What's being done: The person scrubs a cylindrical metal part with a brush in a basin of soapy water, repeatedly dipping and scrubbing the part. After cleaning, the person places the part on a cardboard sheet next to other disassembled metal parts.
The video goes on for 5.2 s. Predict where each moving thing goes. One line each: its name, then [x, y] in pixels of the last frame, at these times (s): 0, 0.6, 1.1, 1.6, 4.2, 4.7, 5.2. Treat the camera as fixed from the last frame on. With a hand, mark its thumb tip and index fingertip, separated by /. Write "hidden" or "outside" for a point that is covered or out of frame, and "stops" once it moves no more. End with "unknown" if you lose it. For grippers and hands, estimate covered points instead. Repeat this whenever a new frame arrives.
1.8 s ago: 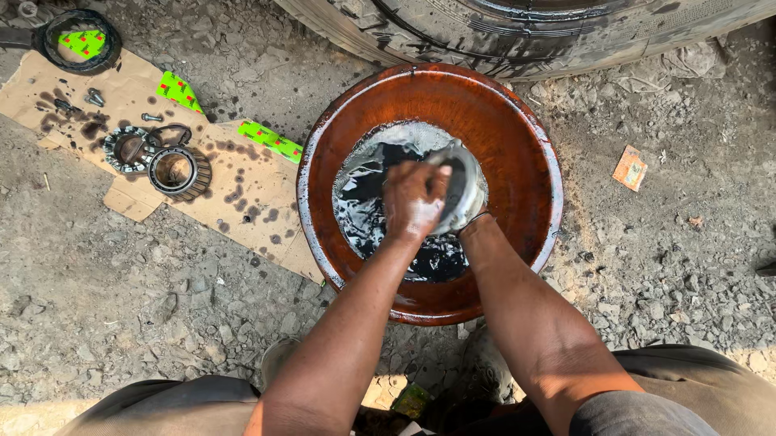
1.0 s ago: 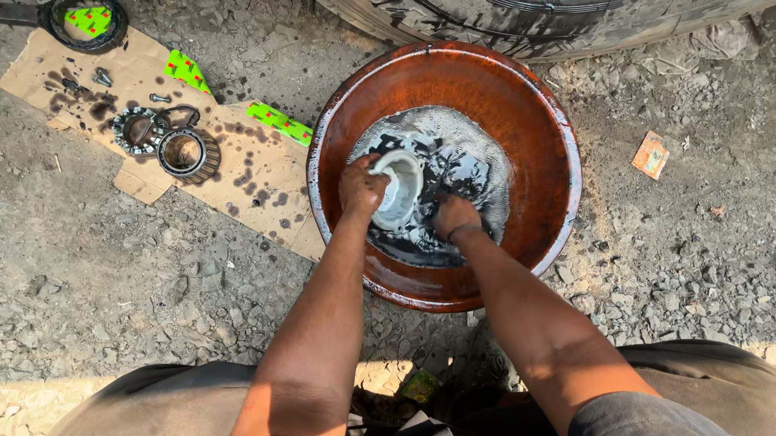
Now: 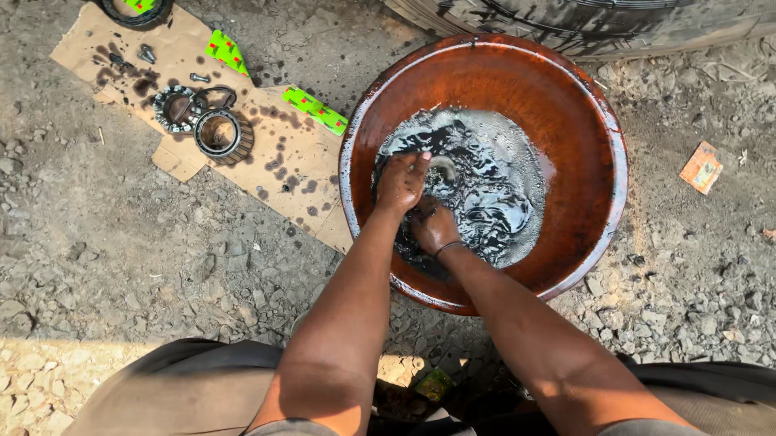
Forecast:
silver metal hub cap: [434, 179] [429, 180] [434, 181] [425, 185] [442, 201] [465, 115] [480, 95]
dark grey wet rag: [418, 213] [432, 191] [437, 177] [425, 183] hidden [477, 212] [477, 212]
left hand: [428, 154]/[422, 160] [431, 153]/[426, 156] [432, 163]/[425, 155] [420, 158]/[414, 158] [444, 150]/[408, 158] [465, 120]/[411, 103] [477, 115]/[420, 92]
right hand: [422, 201]/[420, 186] [419, 210]/[423, 194] [428, 179]/[417, 179] [423, 201]/[418, 177] [471, 144]/[473, 151] [503, 118]/[500, 110] [527, 93]/[530, 101]

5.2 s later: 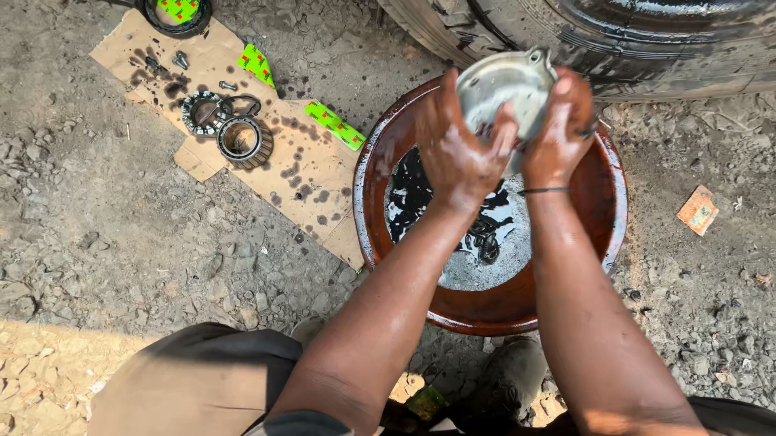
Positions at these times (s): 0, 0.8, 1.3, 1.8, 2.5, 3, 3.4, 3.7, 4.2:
silver metal hub cap: [504, 107] [358, 102] [309, 121] [187, 22] [229, 24] stops
left hand: [499, 126]/[446, 101] [370, 108]/[363, 103] [335, 133]/[321, 125] [199, 30]/[202, 42] [415, 79]/[414, 70] [483, 227]/[482, 176] [464, 218]/[445, 187] [447, 207]/[440, 185] [449, 206]/[451, 209]
right hand: [547, 112]/[548, 120] [466, 121]/[458, 134] [458, 169]/[468, 171] [483, 184]/[491, 182] [509, 121]/[512, 125] [521, 194]/[519, 174] [526, 191]/[517, 171] [496, 186]/[490, 152] [456, 170]/[456, 163]

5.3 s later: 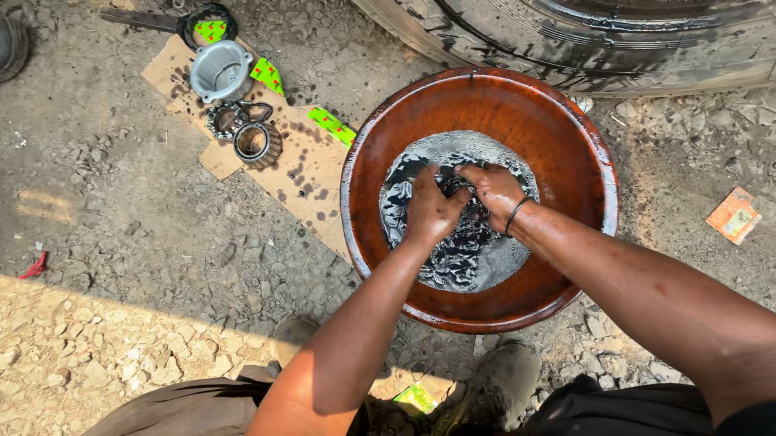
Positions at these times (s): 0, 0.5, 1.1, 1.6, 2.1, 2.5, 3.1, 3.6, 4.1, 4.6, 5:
dark grey wet rag: [455, 184] [476, 181] [482, 181] [524, 147] [555, 130] [549, 138] [557, 142] [600, 153] [582, 159] [576, 142] [576, 142]
left hand: [465, 191]/[442, 170] [488, 198]/[482, 169] [478, 216]/[456, 196] [439, 238]/[429, 221] [429, 243]/[425, 224] [431, 247]/[427, 229] [436, 252]/[426, 230] [435, 251]/[426, 231] [439, 244]/[427, 220] [435, 197]/[431, 162] [429, 190]/[430, 175]
right hand: [464, 171]/[462, 177] [473, 163]/[466, 171] [473, 161]/[476, 169] [496, 154]/[497, 153] [524, 131]/[526, 129] [518, 136]/[528, 142] [544, 173]/[552, 132] [648, 119]/[638, 126] [610, 139]/[628, 107] [457, 194]/[453, 158] [456, 198]/[458, 173]

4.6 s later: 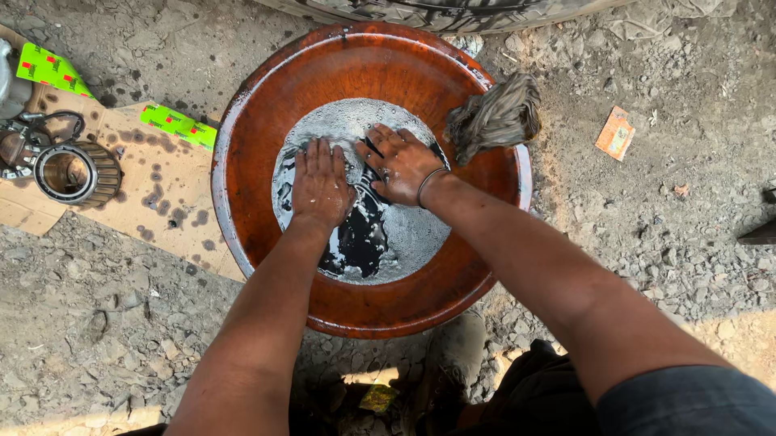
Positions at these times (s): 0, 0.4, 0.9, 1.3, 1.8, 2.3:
left hand: [350, 185]/[334, 144] [341, 177]/[337, 157] [330, 213]/[328, 209] [329, 239]/[329, 236] [344, 240]/[338, 237] [343, 268]/[341, 263]
right hand: [374, 182]/[359, 138] [374, 180]/[368, 148] [385, 206]/[388, 201] [381, 220]/[385, 219] [369, 239]/[374, 230] [362, 265]/[363, 251]

